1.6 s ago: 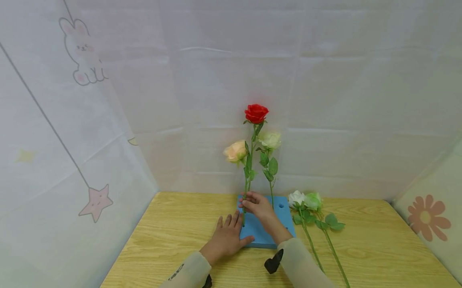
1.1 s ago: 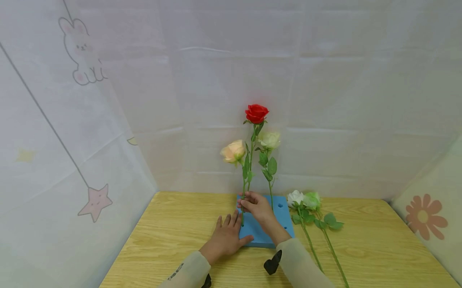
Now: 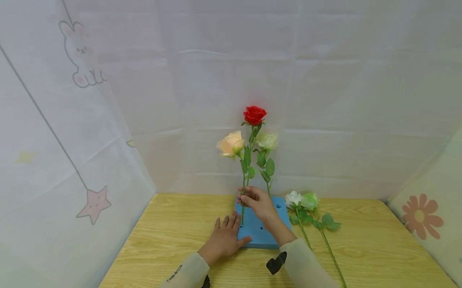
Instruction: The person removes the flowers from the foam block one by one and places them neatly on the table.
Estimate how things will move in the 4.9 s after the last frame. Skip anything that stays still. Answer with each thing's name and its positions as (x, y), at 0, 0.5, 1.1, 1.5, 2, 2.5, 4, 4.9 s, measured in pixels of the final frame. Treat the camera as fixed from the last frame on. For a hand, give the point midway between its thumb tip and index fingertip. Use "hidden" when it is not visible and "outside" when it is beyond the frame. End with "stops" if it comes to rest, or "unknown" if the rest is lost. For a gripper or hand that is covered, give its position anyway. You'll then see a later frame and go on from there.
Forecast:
peach rose: (244, 173) (250, 175) (261, 180) (267, 184) (277, 188) (289, 193) (323, 201) (343, 206)
right hand: (234, 193) (239, 195) (251, 200) (258, 204) (268, 208) (279, 212) (316, 223) (338, 226)

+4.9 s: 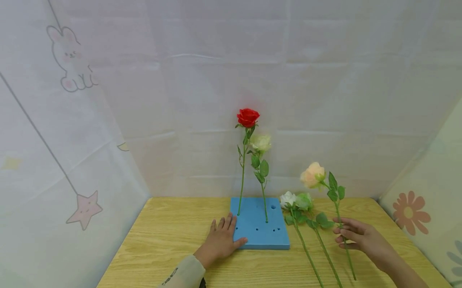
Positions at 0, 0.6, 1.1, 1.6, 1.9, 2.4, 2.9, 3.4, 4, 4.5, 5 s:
peach rose: (336, 205) (344, 208) (344, 212) (341, 216) (340, 217) (340, 219) (341, 222) (341, 223) stops
right hand: (331, 224) (338, 227) (339, 230) (335, 233) (337, 234) (337, 236) (338, 238) (341, 240) (344, 241) (336, 232) (323, 225)

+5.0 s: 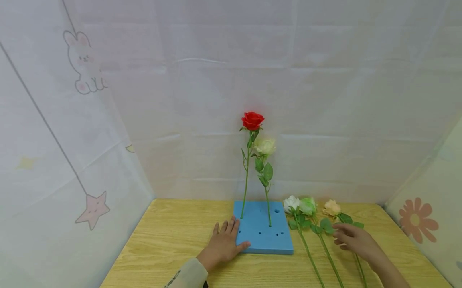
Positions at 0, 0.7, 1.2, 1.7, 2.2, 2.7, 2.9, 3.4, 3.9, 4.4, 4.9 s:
right hand: (327, 230) (310, 223) (300, 219) (294, 215) (287, 210) (281, 208) (279, 208) (272, 207) (269, 204) (264, 201) (261, 201)

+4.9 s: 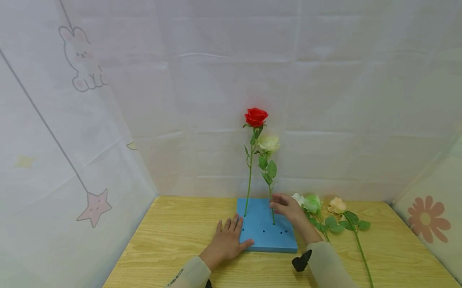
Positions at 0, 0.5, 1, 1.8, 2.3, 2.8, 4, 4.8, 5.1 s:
pale yellow rose: (269, 180) (269, 180) (270, 180) (275, 178) (278, 176) (283, 178) (303, 185) (322, 194) (329, 197)
right hand: (265, 199) (263, 199) (263, 200) (266, 198) (268, 196) (274, 197) (293, 209) (313, 217) (321, 220)

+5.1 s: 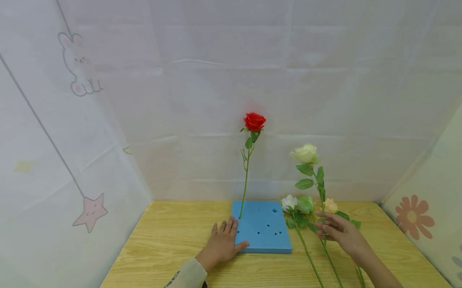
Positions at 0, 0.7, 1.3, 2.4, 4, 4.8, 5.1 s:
pale yellow rose: (321, 197) (337, 202) (352, 206) (369, 215) (374, 230) (371, 231) (370, 231)
right hand: (314, 219) (329, 225) (345, 231) (368, 242) (375, 257) unknown

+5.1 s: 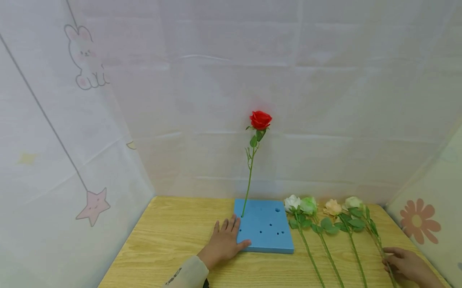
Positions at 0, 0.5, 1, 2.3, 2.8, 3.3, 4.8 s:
right hand: (378, 255) (379, 248) (361, 237) (328, 221) (319, 215) (309, 212) (285, 201)

